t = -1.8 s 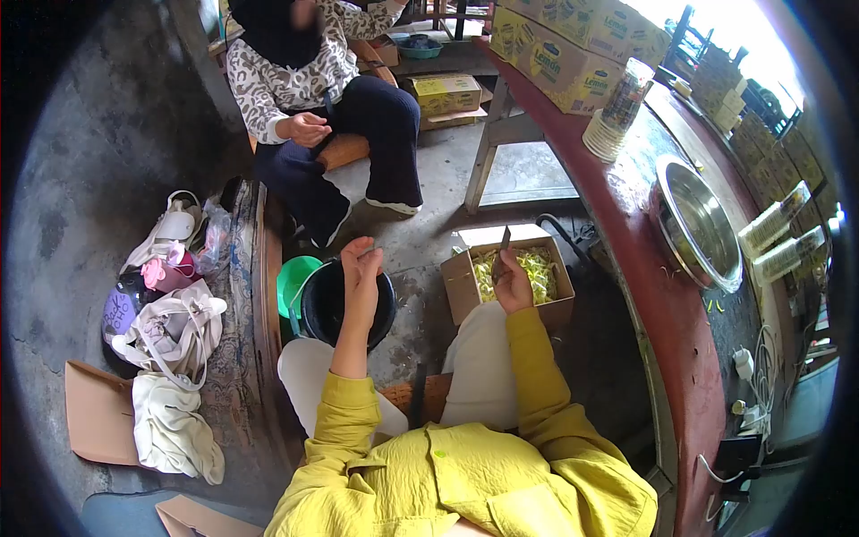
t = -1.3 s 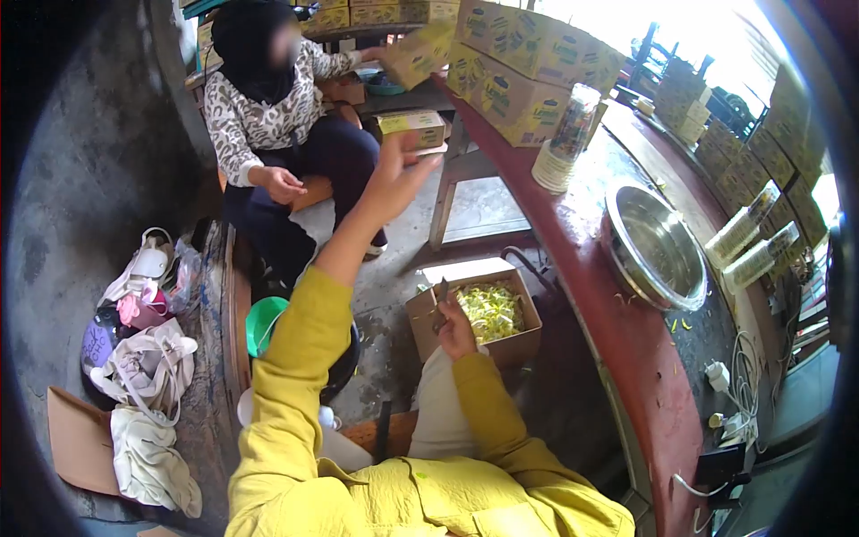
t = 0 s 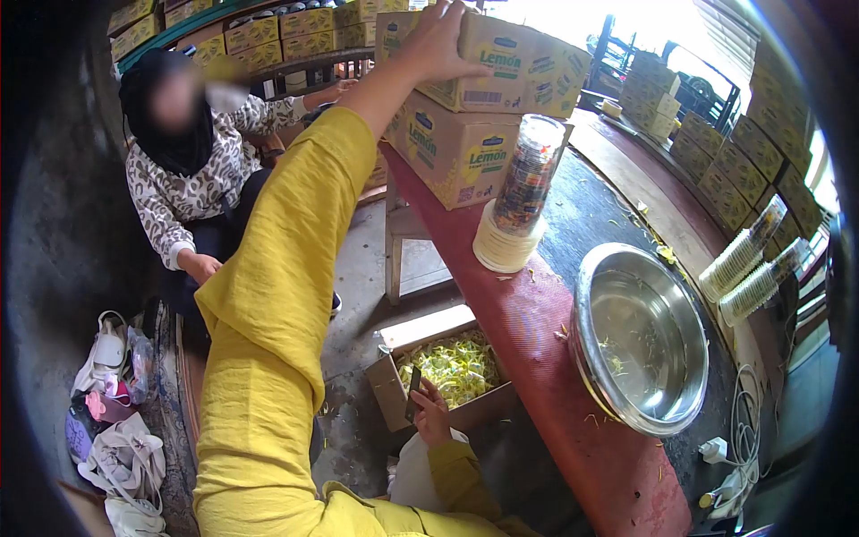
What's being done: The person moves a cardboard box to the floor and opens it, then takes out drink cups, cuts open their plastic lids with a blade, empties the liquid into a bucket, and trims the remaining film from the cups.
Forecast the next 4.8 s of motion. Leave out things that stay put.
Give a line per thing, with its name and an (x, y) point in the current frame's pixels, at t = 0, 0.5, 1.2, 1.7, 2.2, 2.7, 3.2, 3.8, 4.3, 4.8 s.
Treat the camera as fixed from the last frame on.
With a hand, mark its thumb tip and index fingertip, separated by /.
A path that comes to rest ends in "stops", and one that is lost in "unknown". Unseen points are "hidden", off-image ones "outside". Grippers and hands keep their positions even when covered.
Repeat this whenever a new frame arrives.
lemon drink cardboard box: (486, 62) (488, 63) (447, 62) (424, 61) (444, 63) (443, 66) (413, 81) (433, 67) (419, 71) (361, 99)
small metal blade: (413, 391) (401, 389) (397, 388) (397, 387) (392, 396) (415, 388) (393, 394) (393, 394) (403, 389) (403, 313)
left hand: (485, 63)/(456, 7) (486, 56)/(451, 6) (491, 56)/(458, 1) (507, 71)/(447, 5) (488, 75)/outside (461, 78)/outside (343, 45)/(418, 63) (379, 2)/(432, 27) (342, 26)/(384, 53) (259, 78)/(310, 100)
right hand: (413, 395)/(421, 379) (399, 396)/(406, 378) (396, 401)/(403, 381) (398, 400)/(404, 382) (391, 402)/(400, 383) (415, 397)/(422, 379) (393, 401)/(400, 383) (391, 400)/(400, 380) (404, 398)/(411, 380) (400, 325)/(414, 300)

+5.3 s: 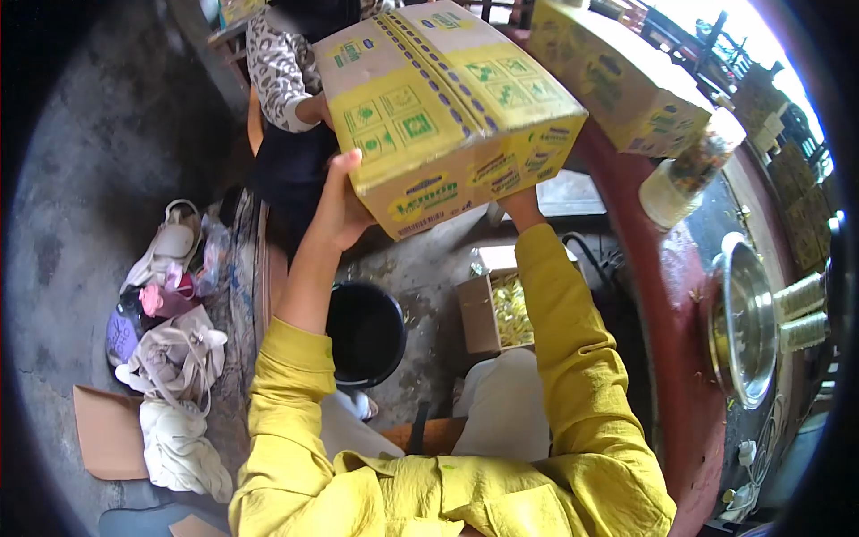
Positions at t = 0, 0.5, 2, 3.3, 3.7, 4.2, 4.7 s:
lemon drink cardboard box: (450, 114) (416, 210) (410, 252) (415, 262) stops
small metal blade: hidden hidden (489, 295) (459, 303) (458, 298) (458, 297) (451, 303)
left hand: (350, 149)/(387, 147) (405, 289)/(363, 243) (445, 312)/(410, 295) (437, 314)/(436, 282) (438, 311)/(429, 278) (438, 312)/(433, 284) (438, 312)/(434, 286)
right hand: (480, 172)/(493, 144) (469, 310)/(471, 306) (497, 304)/(494, 277) (456, 307)/(463, 299) (457, 299)/(463, 291) (456, 298)/(462, 292) (449, 306)/(456, 298)

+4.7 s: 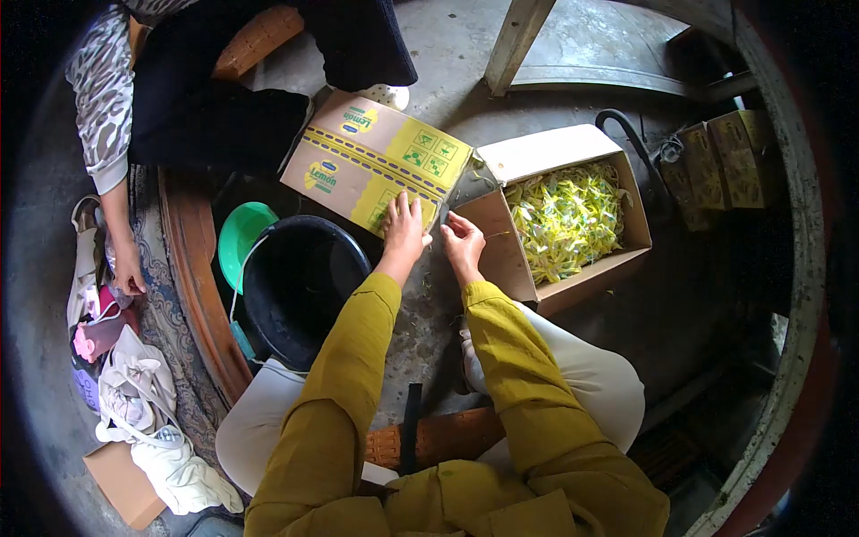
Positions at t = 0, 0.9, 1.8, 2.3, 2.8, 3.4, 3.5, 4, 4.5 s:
small metal blade: (444, 220) (435, 193) (495, 223) (477, 218) (483, 216) (458, 216) (455, 221) (418, 292) hidden
left hand: (425, 238)/(414, 200) (427, 232)/(402, 193) (431, 229)/(440, 191) (419, 219)/(424, 187) (408, 217)/(405, 190) (390, 243)/(382, 214) (386, 242)/(379, 220) (381, 220)/(379, 226) (421, 194)/(419, 200)
right hand: (442, 226)/(451, 212) (448, 199)/(436, 194) (502, 235)/(497, 218) (478, 228)/(483, 216) (483, 225)/(488, 213) (460, 230)/(469, 214) (457, 233)/(468, 215) (423, 282)/(419, 279) (450, 235)/(450, 241)

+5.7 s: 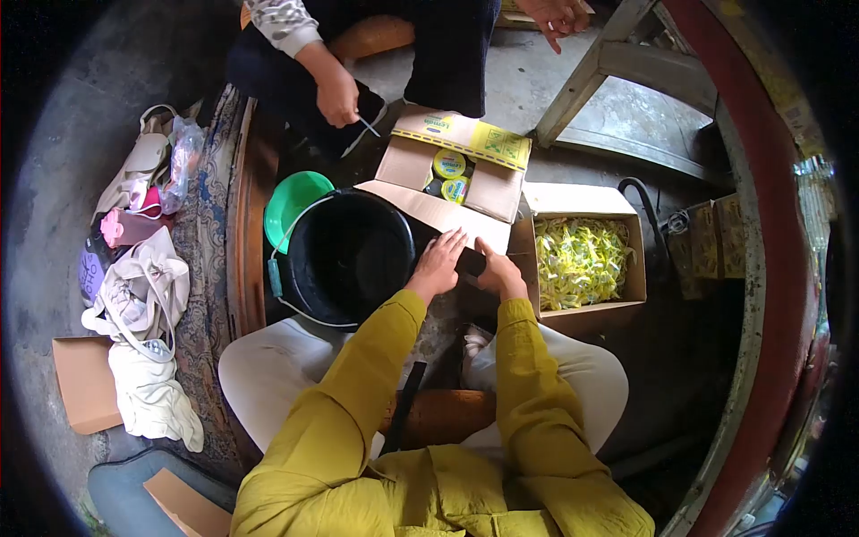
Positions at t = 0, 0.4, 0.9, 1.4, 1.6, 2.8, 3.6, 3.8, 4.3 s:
left hand: (452, 271)/(465, 234) (452, 257)/(438, 220) (460, 222)/(433, 213) (433, 189)/(427, 197) (440, 189)/(421, 202) (508, 192)/(491, 174) (531, 248)/(537, 220) (529, 227)/(536, 211) (481, 234)/(481, 197)
right hand: (482, 282)/(478, 239) (487, 281)/(475, 241) (492, 272)/(485, 242) (481, 262)/(500, 227) (483, 255)/(505, 215) (484, 266)/(501, 235) (466, 271)/(469, 259) (466, 267)/(473, 257) (468, 281)/(468, 276)

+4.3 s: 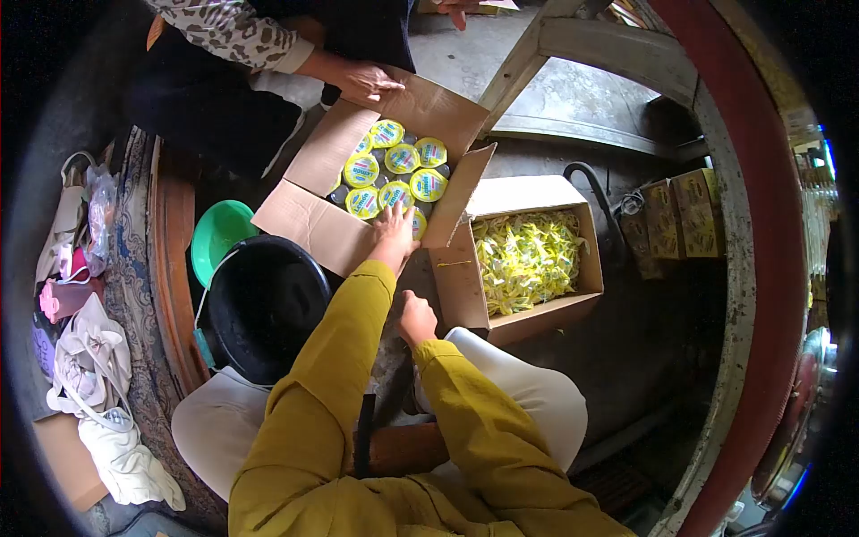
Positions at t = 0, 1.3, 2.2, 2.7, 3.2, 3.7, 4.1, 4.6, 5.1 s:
small metal blade: hidden hidden hidden hidden hidden (299, 375) (211, 396) (202, 395) (201, 395)
drink cup with yellow lid: (413, 223) (385, 212) outside outside (285, 496) (178, 415) (183, 393) (186, 402) (186, 404)
left hand: (415, 248)/(410, 206) (419, 235)/(376, 158) (362, 523)/outside (363, 521)/outside (346, 479)/(241, 417) (216, 413)/(173, 359) (217, 392)/(182, 346) (221, 399)/(188, 351) (222, 401)/(189, 353)
right hand: (405, 304)/(406, 296) (415, 295)/(420, 273) (324, 474)/(307, 454) (321, 432)/(305, 405) (342, 418)/(324, 402) (315, 386)/(298, 370) (222, 398)/(198, 387) (220, 400)/(193, 393) (219, 401)/(192, 393)

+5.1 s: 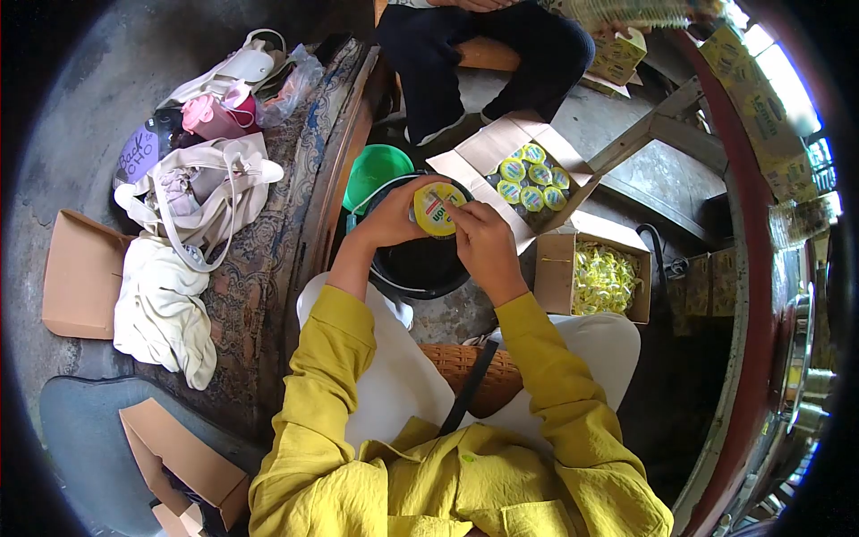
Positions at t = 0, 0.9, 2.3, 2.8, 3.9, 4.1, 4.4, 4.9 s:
small metal blade: (451, 212) (443, 210) (435, 185) (432, 183) (428, 186) (426, 189) (426, 197) (522, 283)
drink cup with yellow lid: (438, 209) (419, 197) (426, 191) (428, 190) (427, 189) (425, 189) (416, 186) (424, 209)
left hand: (440, 236)/(451, 184) (423, 223)/(425, 171) (444, 201)/(411, 172) (443, 202)/(410, 171) (443, 206)/(407, 173) (442, 208)/(406, 171) (430, 200)/(393, 168) (431, 216)/(415, 183)
right hand: (461, 224)/(448, 205) (465, 230)/(450, 214) (444, 196)/(438, 178) (446, 197)/(436, 181) (444, 199)/(437, 188) (440, 203)/(437, 192) (447, 211)/(436, 200) (528, 295)/(529, 278)

